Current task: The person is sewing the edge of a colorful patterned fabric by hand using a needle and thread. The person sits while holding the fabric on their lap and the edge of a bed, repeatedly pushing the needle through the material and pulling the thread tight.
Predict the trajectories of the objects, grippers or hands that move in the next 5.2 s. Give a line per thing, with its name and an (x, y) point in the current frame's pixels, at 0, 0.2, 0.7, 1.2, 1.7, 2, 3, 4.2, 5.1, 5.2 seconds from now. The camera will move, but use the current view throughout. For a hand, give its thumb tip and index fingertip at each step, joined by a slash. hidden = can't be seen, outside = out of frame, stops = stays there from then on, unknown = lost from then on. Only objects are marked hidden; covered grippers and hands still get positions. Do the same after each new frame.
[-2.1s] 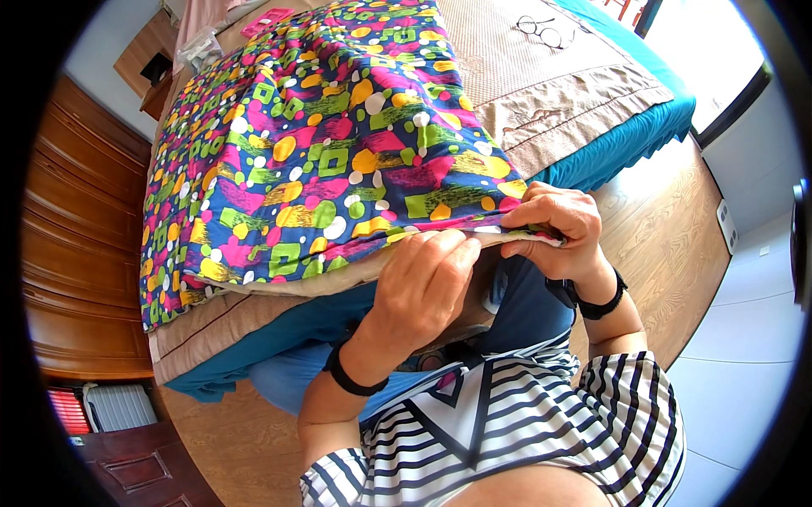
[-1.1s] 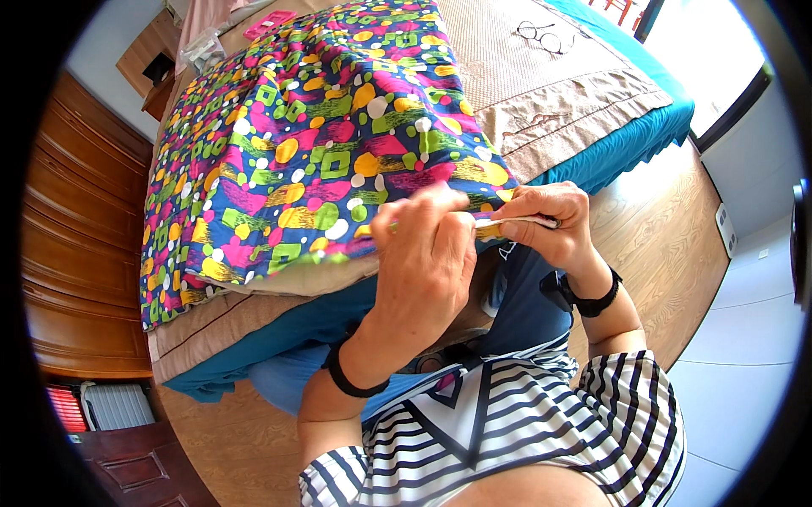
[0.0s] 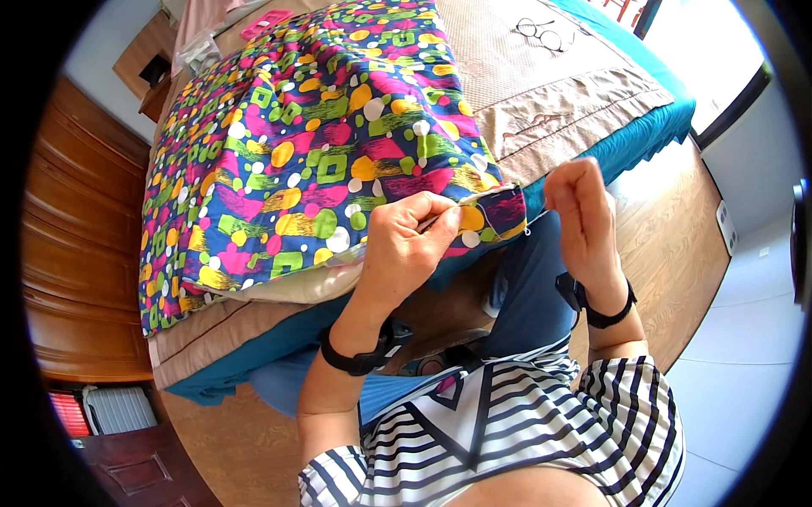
needle with white thread: (492, 223) (505, 231) (496, 229) (485, 218) hidden hidden hidden (465, 222) (595, 239) (602, 240)
left hand: (457, 210)/(460, 215) (459, 210)/(462, 215) (460, 213)/(459, 219) (482, 231)/(477, 224) (469, 238)/(476, 229) (469, 242)/(477, 237) (470, 259)/(472, 249) (460, 230)/(458, 228) (442, 218)/(444, 219) (441, 217)/(443, 218)
right hand: (553, 196)/(550, 185) (530, 222)/(515, 216) (509, 223)/(496, 213) (505, 225)/(487, 209) (515, 234)/(499, 222) (519, 238)/(500, 231) (527, 250)/(507, 248) (474, 221)/(472, 199) (754, 292)/(749, 288) (772, 304)/(765, 309)

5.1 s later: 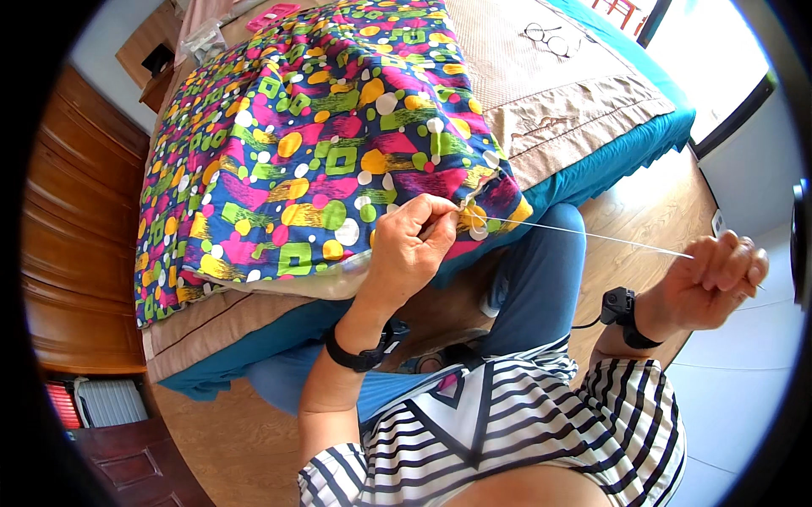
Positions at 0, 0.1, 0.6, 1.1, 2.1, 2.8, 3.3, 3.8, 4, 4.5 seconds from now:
needle with white thread: (596, 236) (601, 238) (612, 224) (491, 253) stops
left hand: (448, 215)/(448, 216) (446, 214)/(448, 215) (452, 212)/(454, 213) (450, 219)/(450, 215) (444, 248)/(442, 233) (453, 257)/(458, 243) (457, 254)/(460, 243) (463, 255)/(468, 238) (465, 253)/(466, 240) (454, 235)/(454, 232)
right hand: (747, 285)/(742, 281) (764, 297)/(758, 302) (765, 243)/(762, 221) (499, 185)/(500, 183) (495, 219)/(490, 209) (503, 226)/(498, 216) (508, 231)/(500, 220) (507, 234)/(494, 220) (502, 234)/(486, 216) (491, 218)/(489, 224)

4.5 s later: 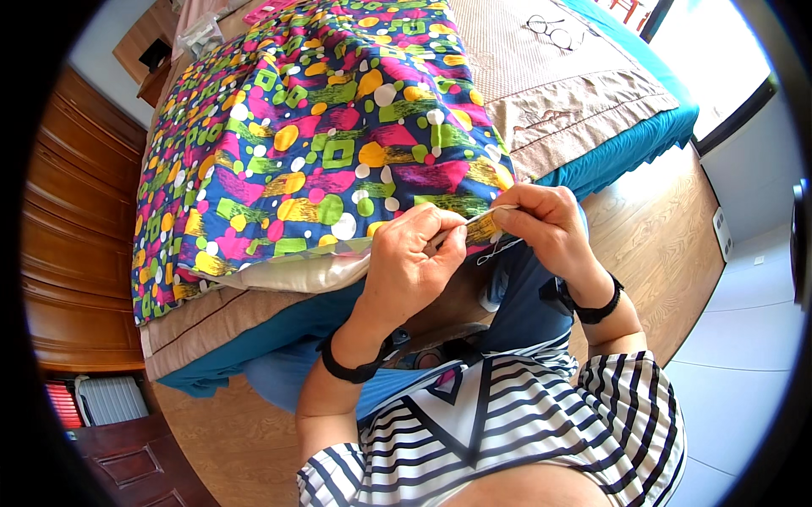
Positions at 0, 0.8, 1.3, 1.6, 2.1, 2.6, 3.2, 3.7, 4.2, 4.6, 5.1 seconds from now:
needle with white thread: (492, 251) (497, 234) (497, 233) (498, 234) (499, 237) (503, 239) (486, 231) (474, 226) (469, 214) (477, 223) (490, 238)
left hand: (458, 229)/(458, 227) (450, 216)/(449, 216) (451, 217)/(451, 215) (469, 231)/(468, 223) (462, 238)/(468, 229) (463, 242)/(470, 235) (463, 244)/(469, 233) (457, 233)/(462, 231) (454, 218)/(458, 216) (452, 213)/(455, 207) (449, 212)/(450, 209)
right hand: (496, 213)/(494, 219) (496, 218)/(492, 209) (502, 220)/(486, 208) (492, 220)/(489, 213) (505, 225)/(490, 217) (513, 230)/(495, 228) (489, 229)/(487, 231) (477, 230)/(475, 221) (481, 209)/(478, 196) (479, 211)/(466, 204) (564, 220)/(561, 227)

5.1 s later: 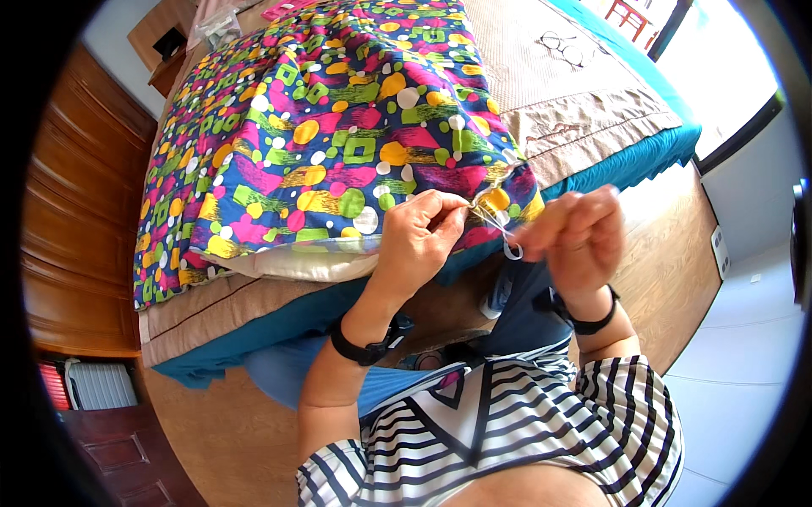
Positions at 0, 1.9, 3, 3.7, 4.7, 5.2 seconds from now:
needle with white thread: (504, 234) (508, 251) hidden hidden hidden hidden
left hand: (460, 214)/(462, 211) (470, 239)/(467, 213) (452, 250)/(456, 240) (455, 245)/(457, 243) (463, 239)/(470, 230) (460, 241)/(456, 226)
right hand: (571, 219)/(568, 226) (499, 223)/(490, 210) (504, 228)/(502, 213) (503, 227)/(504, 217) (499, 221)/(497, 206) (499, 225)/(497, 209)

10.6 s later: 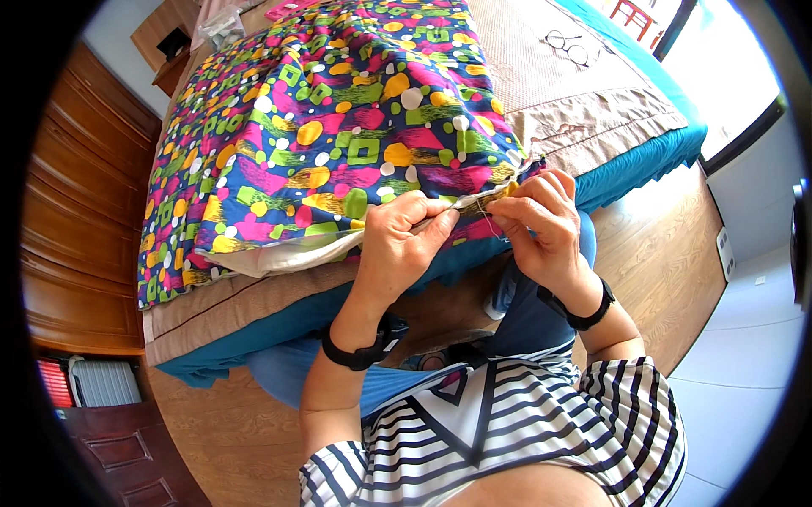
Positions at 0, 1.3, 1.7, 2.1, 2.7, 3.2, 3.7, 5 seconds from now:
needle with white thread: (488, 222) (483, 220) (488, 230) (492, 240) (484, 239) (481, 227) (465, 213) (466, 262)
left hand: (450, 214)/(449, 213) (462, 232)/(464, 224) (466, 230)/(464, 221) (465, 236)/(460, 229) (462, 232)/(460, 234) (459, 221)/(453, 224) (455, 216)/(453, 215) (459, 233)/(452, 210)
right hand: (499, 214)/(495, 209) (493, 220)/(479, 200) (494, 225)/(489, 216) (493, 231)/(487, 224) (476, 235)/(476, 223) (479, 210)/(470, 204) (483, 223)/(475, 228) (491, 232)/(493, 229)

